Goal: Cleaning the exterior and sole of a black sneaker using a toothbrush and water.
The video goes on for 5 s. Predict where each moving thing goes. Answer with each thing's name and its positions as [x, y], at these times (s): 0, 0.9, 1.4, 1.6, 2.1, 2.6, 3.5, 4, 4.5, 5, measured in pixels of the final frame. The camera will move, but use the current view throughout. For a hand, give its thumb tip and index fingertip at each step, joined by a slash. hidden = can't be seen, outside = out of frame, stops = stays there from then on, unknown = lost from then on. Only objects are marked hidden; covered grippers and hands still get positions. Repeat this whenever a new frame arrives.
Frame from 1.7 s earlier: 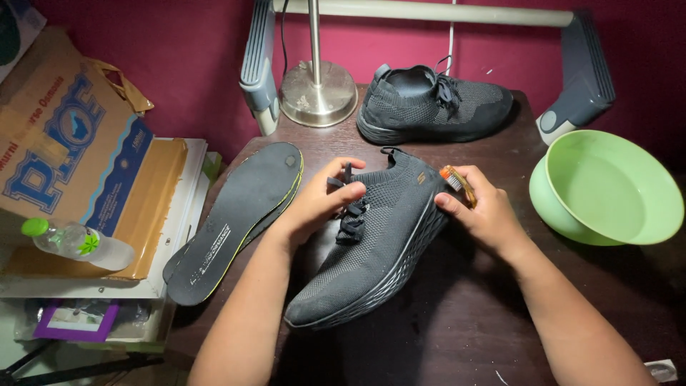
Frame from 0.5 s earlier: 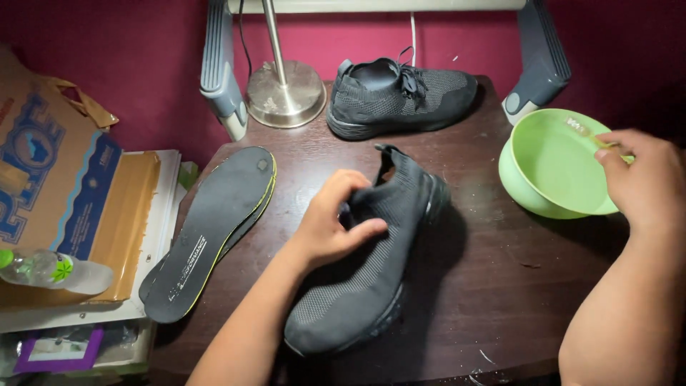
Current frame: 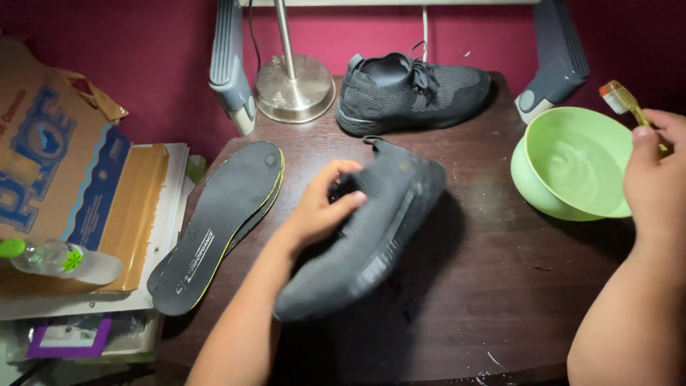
black knit sneaker: [367, 231] [364, 227] [372, 231] [372, 229] [373, 230] [373, 230] [374, 233] [374, 236] [373, 234] [385, 222]
yellow toothbrush: [641, 118] [465, 185] [471, 175] [430, 237] [429, 259] [434, 249] [477, 179] [447, 208] [437, 213] [467, 171]
left hand: [362, 197]/[358, 178] [353, 181]/[357, 170] [360, 185]/[364, 173] [360, 183]/[362, 174] [361, 185]/[363, 174] [359, 184]/[362, 175] [363, 186]/[365, 176] [365, 188]/[367, 176] [364, 187]/[365, 178] [370, 180]/[369, 161]
right hand: [643, 132]/[640, 114] [475, 193]/[465, 179] [470, 180]/[460, 164] [427, 240]/[402, 232] [422, 262]/[394, 255] [429, 253]/[400, 246] [467, 178]/[454, 164] [465, 220]/[431, 203] [453, 226]/[426, 211] [461, 177]/[466, 158]

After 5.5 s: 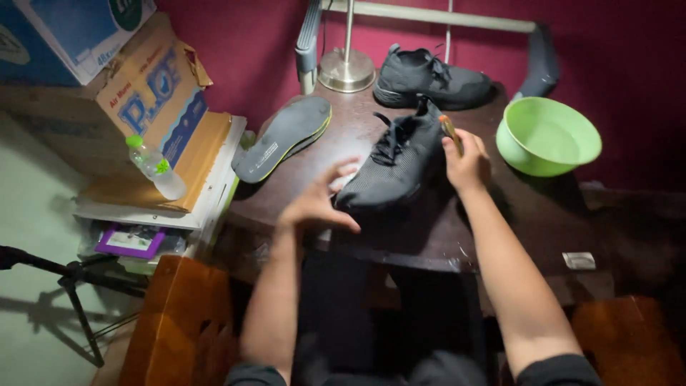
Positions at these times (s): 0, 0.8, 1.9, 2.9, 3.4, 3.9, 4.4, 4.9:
black knit sneaker: [397, 163] [397, 172] [393, 194] [402, 199] [406, 200] stops
yellow toothbrush: [456, 142] [426, 176] [443, 175] [441, 200] [430, 214] [423, 224] [419, 233] [399, 257]
left hand: [358, 223]/[359, 156] [362, 216]/[350, 189] [358, 237]/[348, 217] stops
right hand: [444, 138]/[454, 131] [435, 199]/[420, 172] [448, 191]/[444, 176] [450, 212]/[441, 198] [443, 226]/[433, 210] [432, 238]/[423, 225] [429, 252]/[419, 234] [414, 275]/[404, 257]

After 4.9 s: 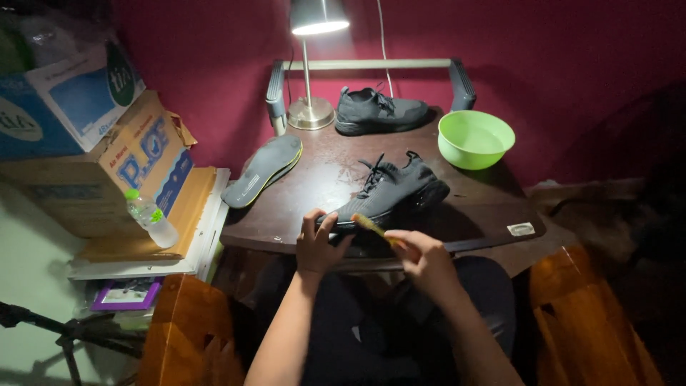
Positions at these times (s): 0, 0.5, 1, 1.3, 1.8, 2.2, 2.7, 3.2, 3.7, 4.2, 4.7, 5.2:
yellow toothbrush: [384, 236] [390, 230] [438, 195] [402, 217] [396, 219] [392, 216] [418, 173] [438, 175] [458, 186] [431, 199] [410, 204] [412, 195]
right hand: [399, 250]/[387, 235] [403, 241]/[393, 230] [443, 213]/[435, 201] [413, 236]/[402, 221] [415, 238]/[400, 222] [412, 232]/[398, 222] [428, 195]/[417, 186] [443, 194]/[436, 182] [459, 196]/[456, 187] [438, 214]/[431, 201] [425, 219]/[415, 208] [432, 208]/[421, 197]

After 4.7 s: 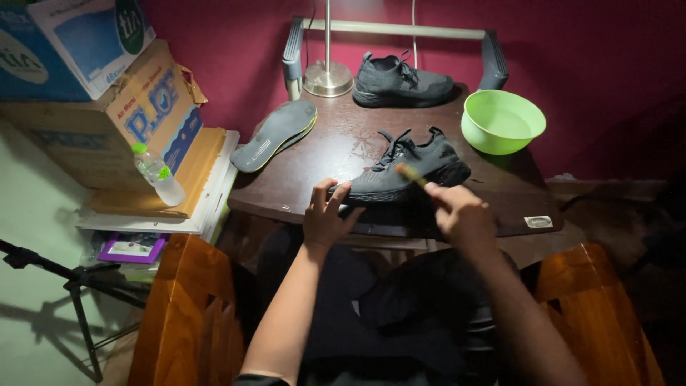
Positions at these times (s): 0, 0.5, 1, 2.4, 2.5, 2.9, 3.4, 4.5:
yellow toothbrush: [426, 186] [429, 176] [399, 190] [481, 165] [444, 182] [466, 172] [457, 179] [464, 177]
right hand: [439, 202]/[430, 190] [448, 192]/[437, 179] [420, 203]/[407, 191] [481, 183]/[478, 173] [454, 204]/[447, 189] [474, 194]/[469, 182] [457, 194]/[456, 185] [471, 202]/[468, 186]

